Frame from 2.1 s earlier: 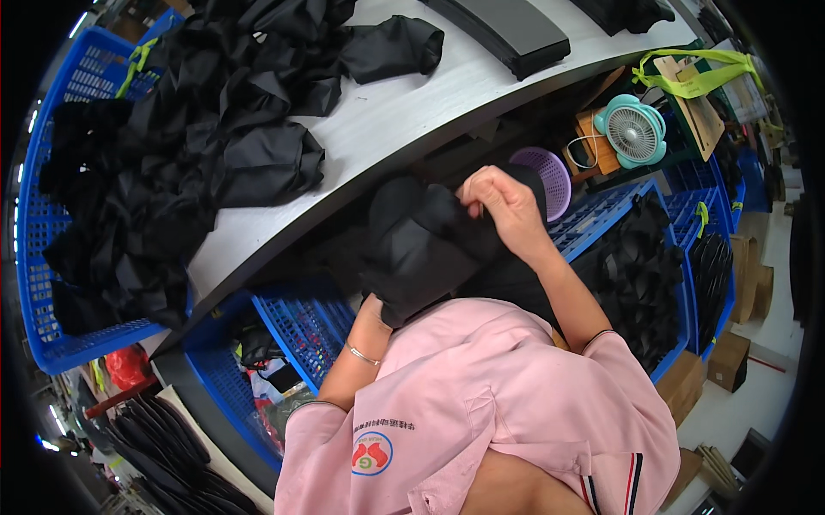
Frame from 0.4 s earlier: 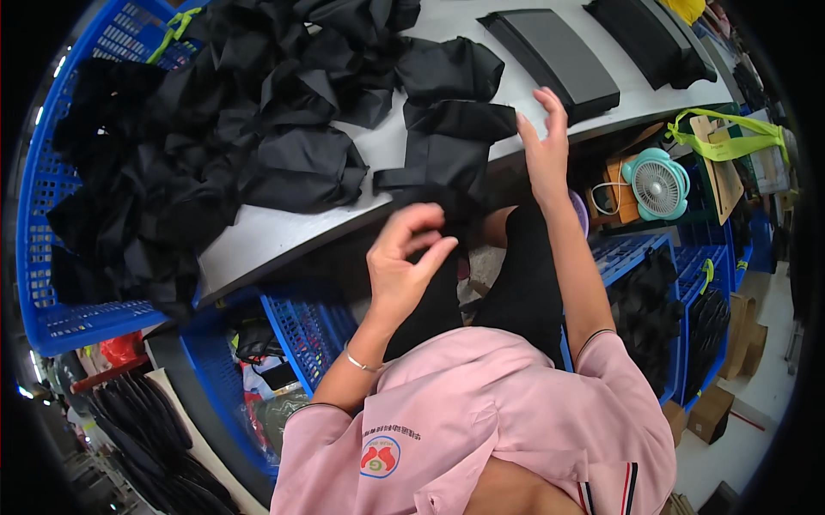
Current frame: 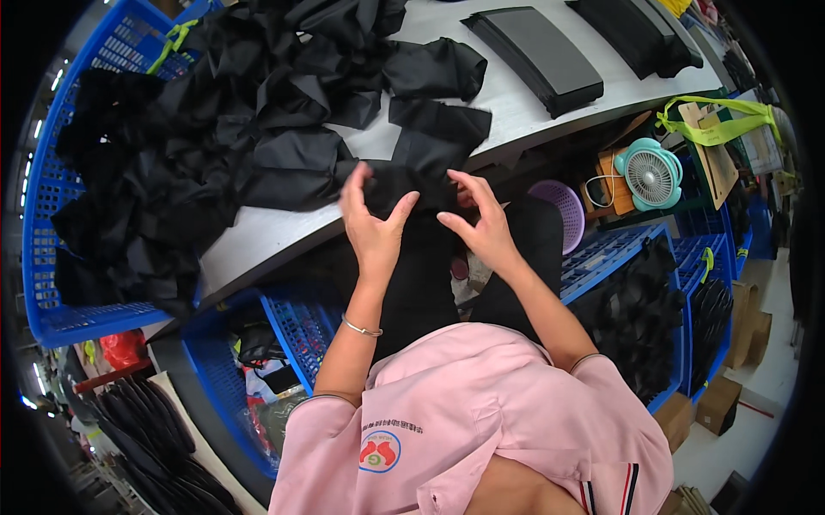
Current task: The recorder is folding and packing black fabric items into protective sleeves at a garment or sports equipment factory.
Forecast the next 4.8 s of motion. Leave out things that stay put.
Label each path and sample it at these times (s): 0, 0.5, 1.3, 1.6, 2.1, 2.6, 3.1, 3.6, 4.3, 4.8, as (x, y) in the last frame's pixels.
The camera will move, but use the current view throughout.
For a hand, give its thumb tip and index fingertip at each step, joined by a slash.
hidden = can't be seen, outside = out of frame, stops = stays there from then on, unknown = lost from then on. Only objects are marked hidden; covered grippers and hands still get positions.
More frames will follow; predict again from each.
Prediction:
black fabric sleeve with strap: (425, 157) (478, 252) (477, 267) (489, 246) (500, 254) (477, 124) (446, 134) (430, 140) (443, 120) (443, 120)
dark gray foam pad: (544, 49) (544, 49) (544, 49) (544, 49) (544, 49) (544, 49) (544, 49) (544, 49) (560, 40) (571, 157)
left hand: (403, 191)/(361, 169) (444, 307)/(457, 251) (429, 247)/(430, 239) (466, 259)/(467, 258) (482, 272)/(478, 266) (426, 195)/(411, 181) (474, 155)/(473, 130) (461, 115)/(447, 79) (430, 387)/(443, 350) unknown
right hand: (446, 217)/(453, 179) (496, 208)/(502, 213) (529, 236)/(527, 236) (525, 251)/(515, 235) (522, 261)/(528, 246) (505, 213)/(518, 185) (486, 193)/(490, 181) (520, 161)/(529, 148) (576, 76)/(581, 83) (576, 211)/(580, 213)

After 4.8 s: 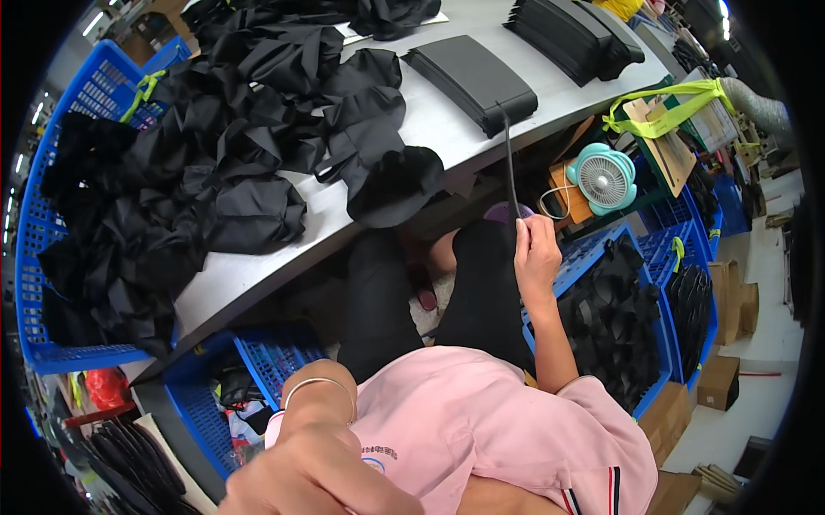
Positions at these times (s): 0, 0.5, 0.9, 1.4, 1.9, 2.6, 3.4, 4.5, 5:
black fabric sleeve with strap: (376, 154) (376, 154) (376, 154) (376, 154) (371, 145) (417, 187) (448, 206) (405, 180) (404, 170)
dark gray foam pad: (511, 174) (455, 250) (387, 286) (388, 283) (427, 256) hidden hidden hidden hidden
right hand: (519, 224)/(524, 226) (487, 307)/(490, 301) (450, 328)/(455, 326) (452, 316)/(471, 293) (452, 279)/(453, 256) (439, 239)/(430, 219) (472, 231)/(454, 221) (408, 243)/(402, 221) (397, 247)/(393, 225)

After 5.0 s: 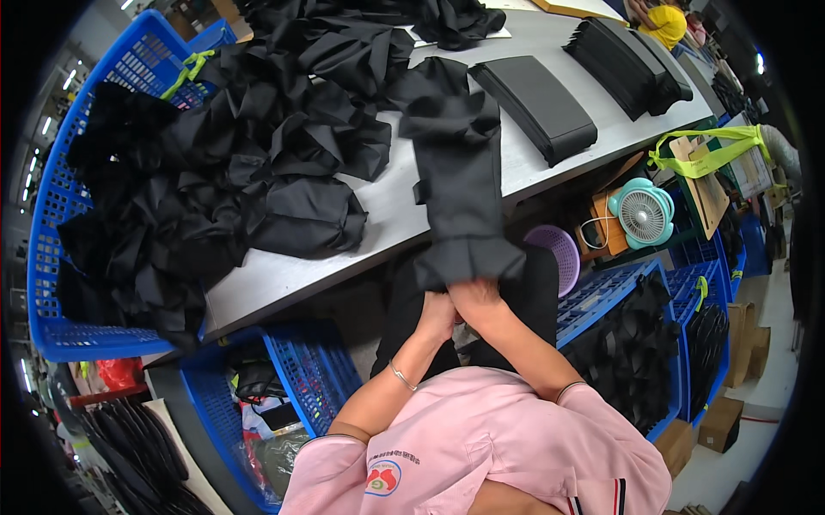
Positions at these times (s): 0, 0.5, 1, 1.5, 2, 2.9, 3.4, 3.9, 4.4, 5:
black fabric sleeve with strap: (462, 187) (452, 198) (455, 224) (502, 291) (575, 317) (599, 356) hidden hidden hidden hidden
black fabric sleeve with strap: (425, 77) (425, 77) (425, 77) (425, 77) (425, 77) (425, 77) (425, 77) (425, 77) (498, 185) (508, 253)
left hand: (459, 272)/(461, 261) (437, 276)/(437, 267) (400, 281)/(409, 261) (445, 294)/(442, 274) (500, 342)/(499, 341) outside outside (460, 259)/(470, 229) (478, 238)/(480, 212) (545, 338)/(550, 330)
right hand: (448, 264)/(446, 242) (437, 265)/(444, 261) (445, 288)/(444, 273) (517, 285)/(519, 284) (576, 298)/(560, 286) (594, 378)/(599, 373) (546, 231)/(545, 219) (460, 124)/(459, 107) (505, 245)/(500, 232) (500, 268)/(496, 247)

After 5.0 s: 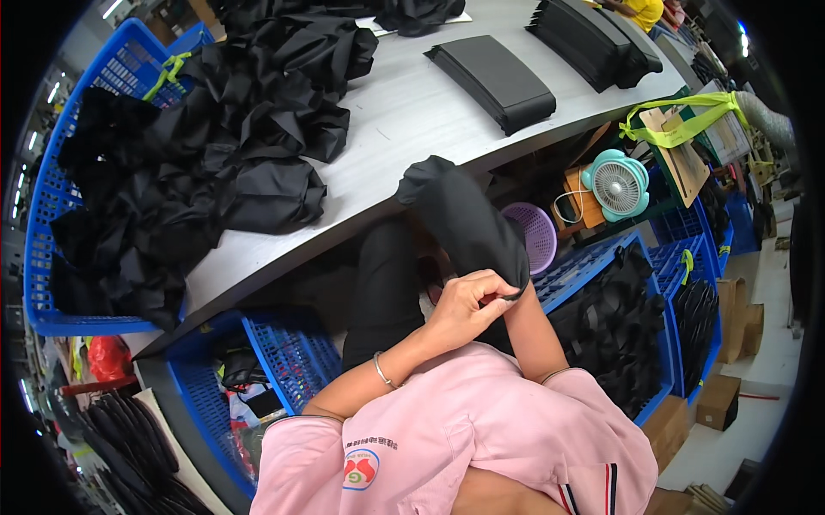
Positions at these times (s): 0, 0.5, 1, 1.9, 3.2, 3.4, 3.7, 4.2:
black fabric sleeve with strap: (467, 221) (515, 264) (472, 235) (427, 281) (392, 291) (398, 296) (391, 281) (398, 296)
left hand: (505, 298)/(510, 290) (524, 354)/(527, 350) (448, 206)/(454, 208) (414, 229)/(410, 231) (431, 277)/(437, 239) (437, 263)/(439, 231) (412, 296)/(412, 260) (419, 321)/(419, 288)
right hand: (459, 235)/(454, 215) (494, 212)/(491, 196) (466, 247)/(456, 231) (447, 263)/(436, 256) (458, 259)/(474, 229) (442, 255)/(457, 225) (467, 238)/(462, 240) (442, 260)/(452, 246)

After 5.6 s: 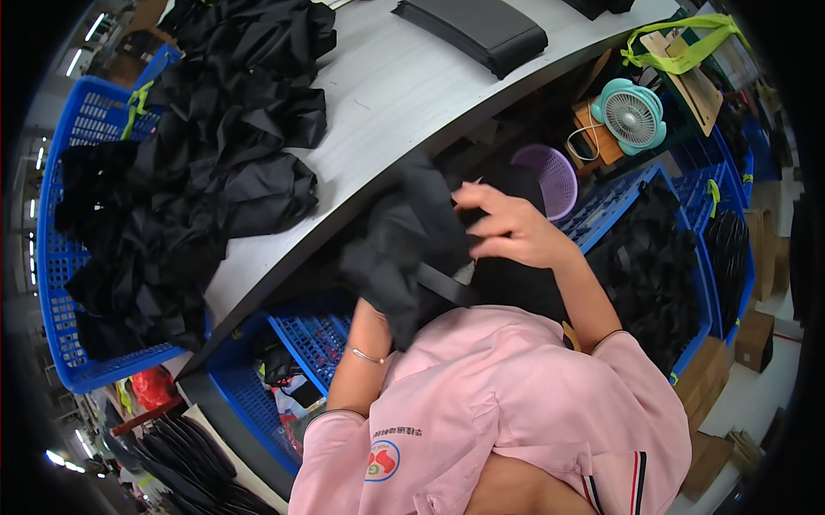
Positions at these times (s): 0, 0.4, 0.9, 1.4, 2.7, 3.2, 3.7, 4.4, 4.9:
black fabric sleeve with strap: (406, 251) (382, 149) (417, 139) (413, 125) (477, 233) (435, 128) (383, 80) (376, 79) (376, 79)
dark gray foam pad: (477, 19) (477, 19) (477, 19) (477, 19) (477, 19) (477, 19) (477, 19) (481, 0) (405, 176)
left hand: (429, 251)/(425, 217) (383, 196)/(384, 177) (381, 188)/(361, 169) (405, 180)/(395, 168) (475, 263)/(460, 195) (382, 119)/(380, 95) (353, 146)/(347, 109) (391, 174)/(369, 159) (419, 201)/(443, 154)
right hand: (476, 242)/(475, 226) (449, 100)/(450, 92) (439, 194)/(433, 185) (422, 162)/(411, 136) (500, 251)/(480, 228) (472, 112)/(474, 81) (464, 108)/(454, 102) (488, 24)/(492, 27) (477, 242)/(476, 234)

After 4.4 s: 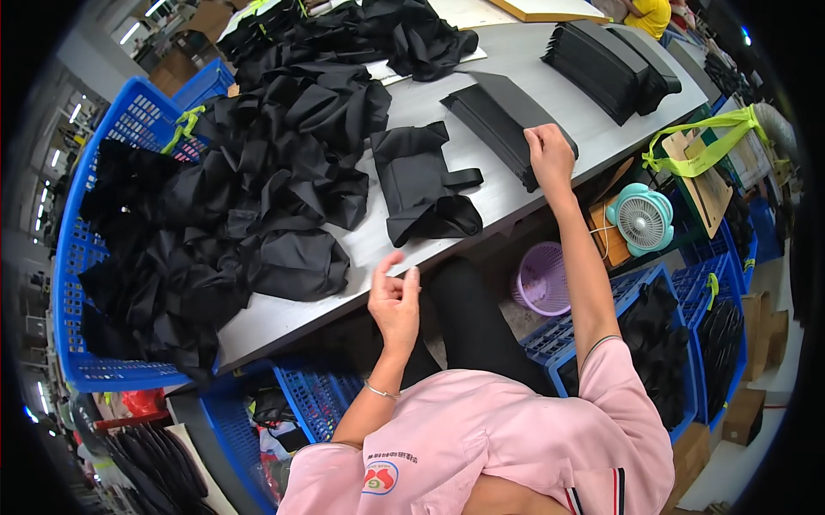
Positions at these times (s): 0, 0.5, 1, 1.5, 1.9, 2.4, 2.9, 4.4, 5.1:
black fabric sleeve with strap: (420, 183) (420, 183) (420, 183) (413, 175) (415, 168) (415, 162) (421, 156) (411, 217) (505, 241)
dark gray foam pad: (522, 107) (431, 286) (453, 321) (503, 299) (491, 278) (498, 287) (506, 291) (470, 303) hidden
left hand: (416, 273)/(398, 255) (442, 317)/(466, 268) (466, 326)/(474, 308) (418, 215)/(411, 195) (409, 205)/(408, 196) (422, 195)/(428, 183) (432, 194)/(432, 193) (417, 264)/(447, 222) (510, 336)/(553, 322)
right hand: (525, 136)/(528, 137) (482, 351)/(483, 344) (482, 348)/(492, 323) (518, 328)/(519, 305) (511, 307)/(506, 287) (516, 312)/(511, 296) (523, 316)/(519, 298) (500, 324)/(499, 302) (491, 309)/(496, 294)

